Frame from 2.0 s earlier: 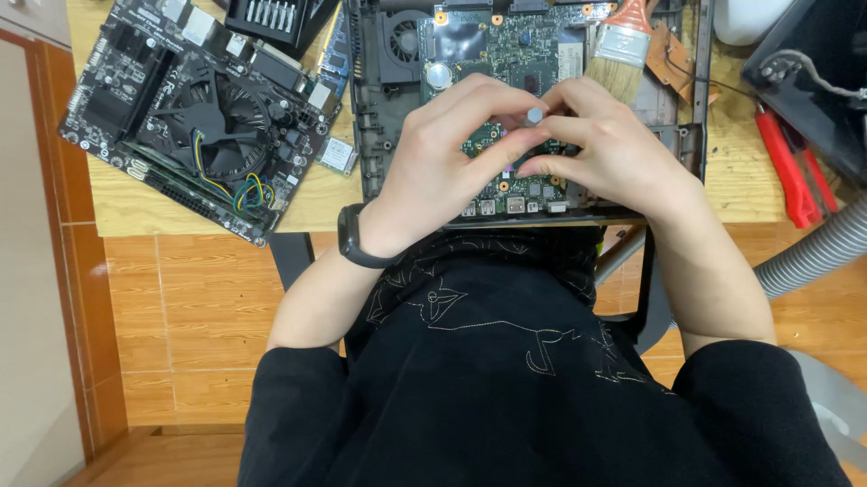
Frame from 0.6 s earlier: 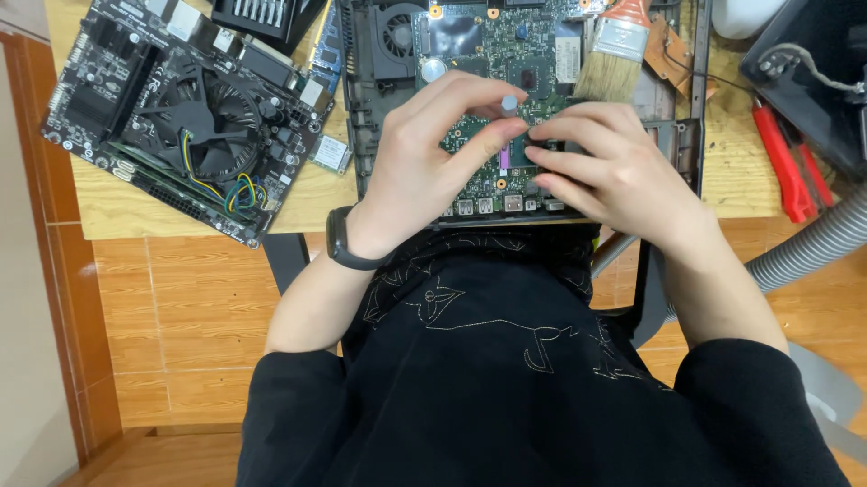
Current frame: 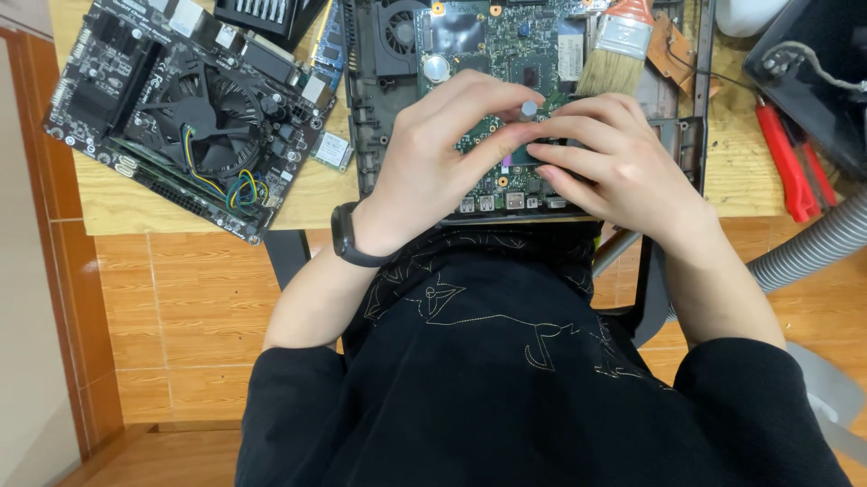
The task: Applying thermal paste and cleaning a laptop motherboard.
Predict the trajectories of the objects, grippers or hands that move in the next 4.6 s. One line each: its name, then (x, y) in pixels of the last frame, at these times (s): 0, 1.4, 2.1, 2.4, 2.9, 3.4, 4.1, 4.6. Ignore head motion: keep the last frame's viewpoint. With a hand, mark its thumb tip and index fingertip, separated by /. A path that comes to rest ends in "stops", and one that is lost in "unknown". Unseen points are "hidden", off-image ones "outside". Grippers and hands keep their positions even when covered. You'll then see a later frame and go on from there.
silver precision screwdriver: (526, 114) hidden (531, 127) (633, 83) (597, 145) (640, 108) (707, 51) (647, 124)
left hand: (526, 130)/(531, 97) (536, 156)/(539, 105) (529, 142)/(539, 116) (534, 173)/(528, 123) (527, 202)/(516, 148) (503, 174)/(500, 142) (501, 179)/(491, 165) (508, 175)/(508, 126)
right hand: (541, 171)/(536, 149) (544, 127)/(535, 105) (539, 140)/(540, 106) (623, 67)/(612, 56) (559, 163)/(555, 126) (534, 167)/(520, 136) outside/(702, 23) (610, 125)/(608, 115)

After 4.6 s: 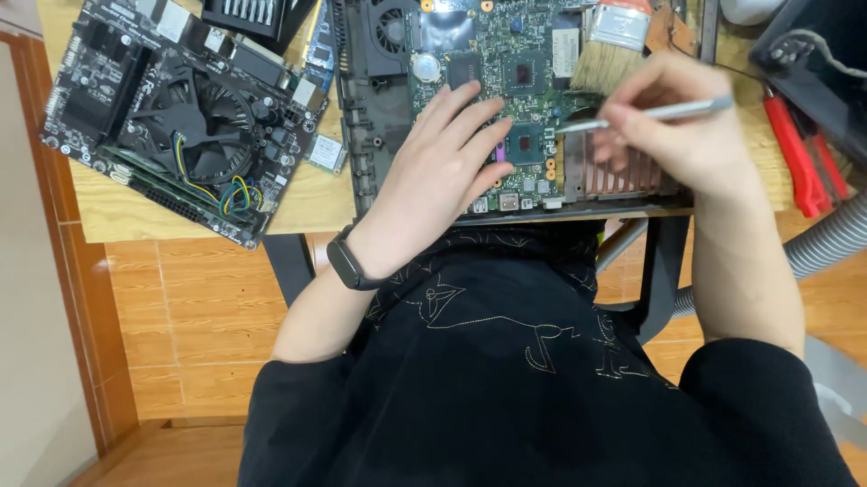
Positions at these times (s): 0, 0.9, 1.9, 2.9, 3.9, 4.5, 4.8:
silver precision screwdriver: (648, 115) (616, 131) (570, 97) (527, 103) (528, 98) (512, 103) (512, 111)
left hand: (506, 170)/(504, 120) (505, 168)/(500, 117) (504, 165)/(496, 114) (503, 173)/(495, 101) (527, 129)/(513, 111) (528, 118)/(489, 116) (525, 124)/(493, 115)
right hand: (610, 116)/(607, 106) (577, 142)/(575, 136) (530, 125)/(523, 117) (500, 138)/(508, 120) (512, 140)/(526, 133) (529, 154)/(530, 113) (517, 179)/(521, 125)

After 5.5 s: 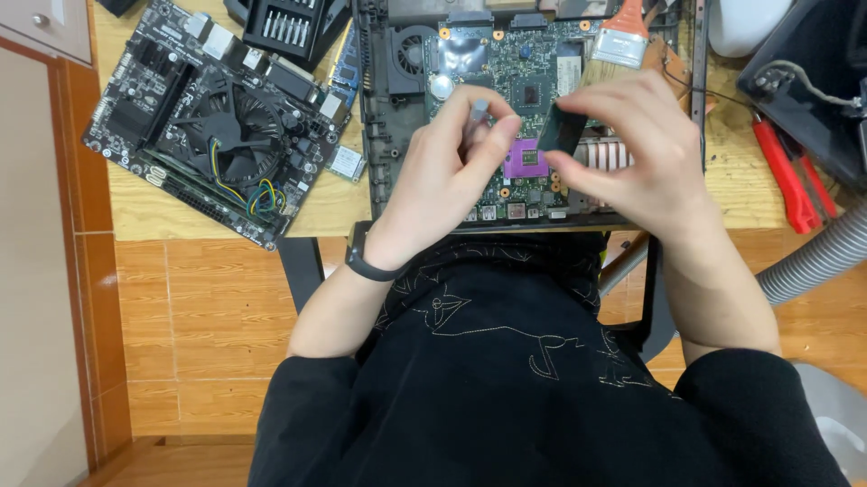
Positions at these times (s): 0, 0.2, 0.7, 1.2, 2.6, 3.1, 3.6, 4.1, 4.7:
silver precision screwdriver: (475, 119) (503, 141) (509, 161) (504, 148) (463, 175) (464, 174) (462, 175) (459, 177) (459, 170)
square green CPU chip: (561, 131) (548, 139) (545, 178) (545, 165) (530, 159) stops
left hand: (511, 129)/(504, 121) (540, 152)/(517, 155) (532, 168)/(517, 166) (525, 153)/(520, 150) (507, 174)/(516, 136) (517, 183)/(513, 136) (513, 182)/(513, 123) (485, 191)/(515, 151) (515, 184)/(514, 131)
right hand: (548, 153)/(570, 101) (533, 164)/(551, 116) (545, 202)/(538, 148) (551, 192)/(550, 136) (538, 182)/(539, 138) (536, 184)/(539, 138) (545, 179)/(536, 154) (543, 178)/(533, 155) (538, 181)/(526, 154)

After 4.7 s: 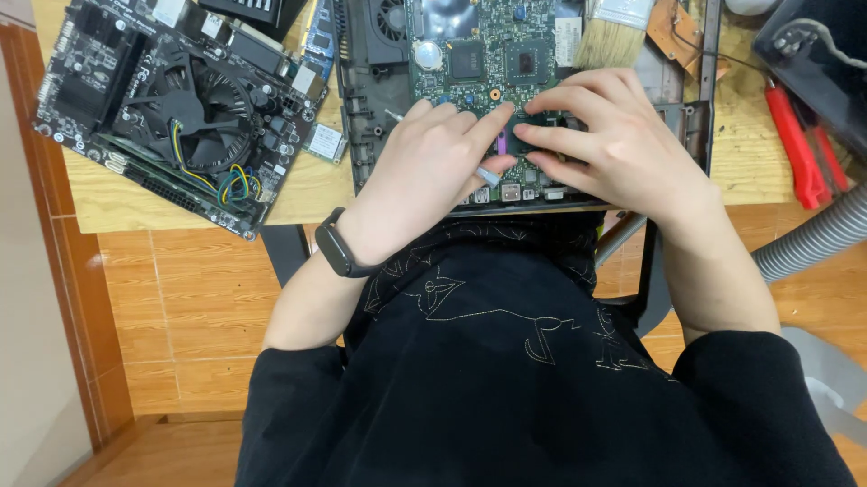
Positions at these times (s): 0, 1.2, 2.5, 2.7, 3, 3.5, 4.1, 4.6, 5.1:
silver precision screwdriver: (448, 150) (472, 160) (469, 172) (472, 173) (471, 173) (472, 174) (480, 166) (473, 146) (486, 157)
square green CPU chip: (526, 137) (543, 115) (526, 140) (527, 137) (525, 138) (524, 138) (530, 135) (540, 117) (545, 114)
left hand: (509, 164)/(507, 106) (527, 166)/(519, 102) (484, 164)/(514, 134) (482, 158)/(512, 134) (479, 160)/(510, 137) (477, 161)/(508, 126) (475, 156)/(507, 96) (526, 125)/(519, 111) (533, 132)/(524, 120)
right hand: (534, 160)/(521, 131) (557, 140)/(568, 91) (528, 168)/(540, 120) (529, 167)/(541, 116) (538, 166)/(539, 117) (533, 163)/(536, 117) (538, 157)/(542, 113) (532, 167)/(564, 70) (548, 134)/(548, 71)

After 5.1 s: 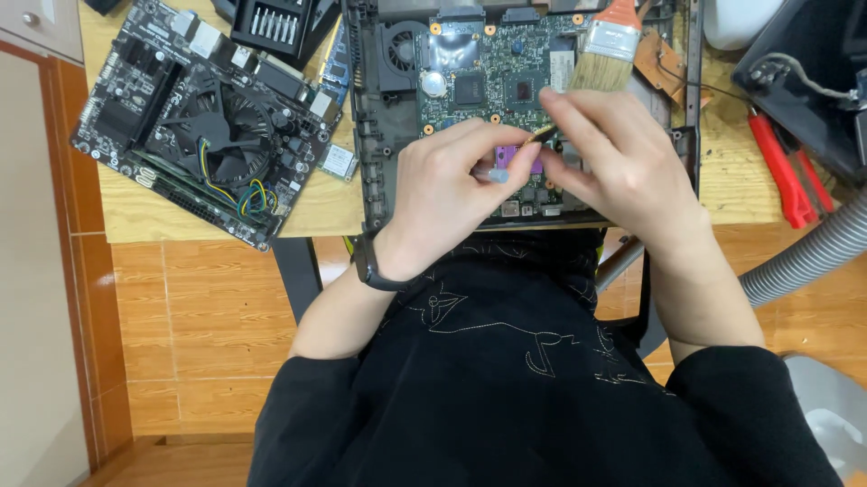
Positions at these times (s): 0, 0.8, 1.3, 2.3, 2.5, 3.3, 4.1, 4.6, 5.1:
silver precision screwdriver: (489, 173) (486, 169) (444, 166) (456, 176) (497, 154) (488, 154) (568, 84) (551, 96) (537, 108)
square green CPU chip: (545, 133) (532, 128) (554, 123) (524, 146) (527, 139) (524, 146) stops
left hand: (533, 150)/(525, 139) (527, 134)/(510, 134) (470, 127)/(471, 113) (510, 173)/(504, 149) (505, 167)/(515, 105) (526, 171)/(528, 107) (466, 156)/(504, 130) (463, 150)/(491, 120) (461, 149)/(482, 120)
right hand: (547, 153)/(547, 95) (532, 155)/(537, 94) (561, 157)/(561, 114) (531, 172)/(523, 142) (536, 168)/(528, 142) (540, 171)/(540, 131) (549, 102)/(561, 82) (528, 122)/(542, 98) (516, 136)/(521, 113)

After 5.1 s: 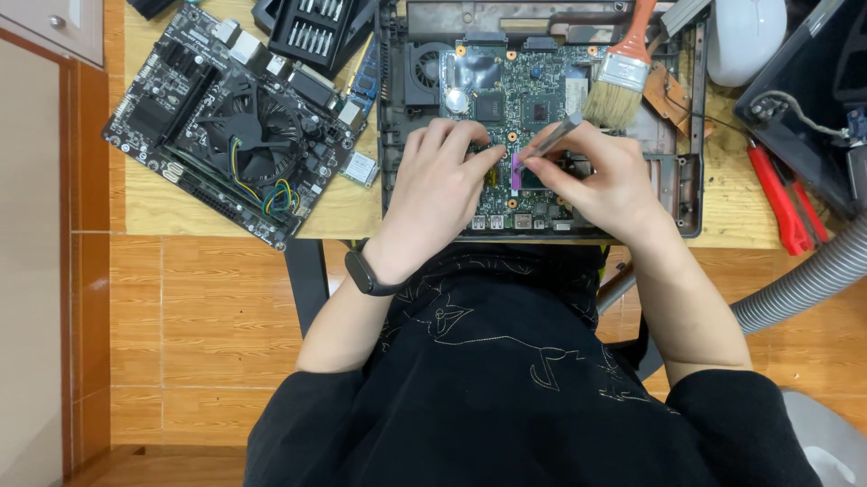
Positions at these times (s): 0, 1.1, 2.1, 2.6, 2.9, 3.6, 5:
silver precision screwdriver: (550, 139) (545, 134) (547, 129) (546, 125) (553, 131) (650, 108) (618, 183)
left hand: (476, 174)/(498, 147) (570, 142)/(554, 122) (559, 136)/(560, 110) (557, 135)/(557, 110) (558, 140)/(561, 113) (548, 156)/(549, 118) (529, 189)/(526, 147)
right hand: (530, 164)/(535, 143) (535, 161)/(540, 128) (534, 161)/(542, 129) (528, 160)/(546, 137) (530, 163)/(530, 140) (615, 112)/(627, 101) (598, 182)/(589, 172)

